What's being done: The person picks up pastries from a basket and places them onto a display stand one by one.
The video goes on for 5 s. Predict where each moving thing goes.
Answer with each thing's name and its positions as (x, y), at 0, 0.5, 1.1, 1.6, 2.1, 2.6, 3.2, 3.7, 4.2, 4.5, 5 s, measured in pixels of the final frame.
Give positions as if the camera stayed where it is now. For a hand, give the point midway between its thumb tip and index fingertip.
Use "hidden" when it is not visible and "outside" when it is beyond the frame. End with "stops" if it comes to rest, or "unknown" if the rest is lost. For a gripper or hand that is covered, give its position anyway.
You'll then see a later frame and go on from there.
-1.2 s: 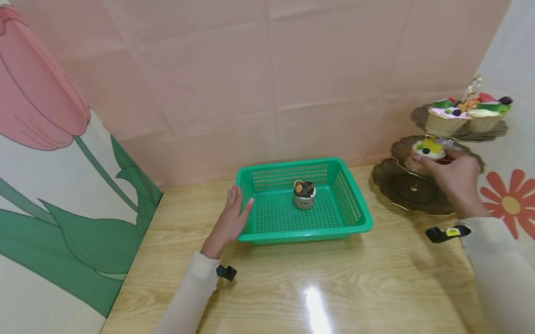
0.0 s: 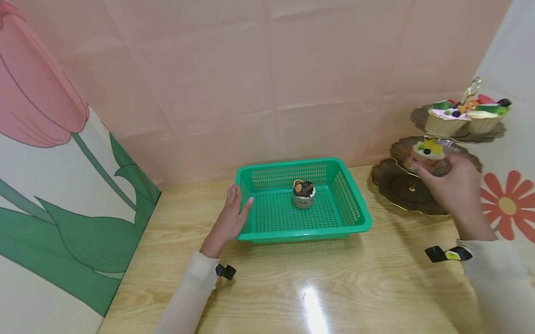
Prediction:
right hand: (435, 164) (394, 163) (342, 168) (327, 175) (321, 184) (318, 194) (317, 193) (316, 193) stops

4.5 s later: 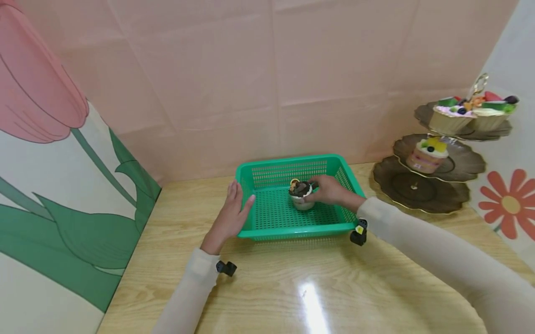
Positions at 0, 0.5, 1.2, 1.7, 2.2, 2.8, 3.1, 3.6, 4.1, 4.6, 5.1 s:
cup cake with chocolate topping: (302, 195) (301, 191) (323, 183) (351, 185) (390, 185) (435, 183) (452, 181) (472, 171) (475, 164) (472, 160) (468, 158)
right hand: (315, 191) (314, 189) (339, 180) (369, 183) (409, 186) (457, 184) (475, 181) (489, 175) (485, 164) (480, 163) (477, 156)

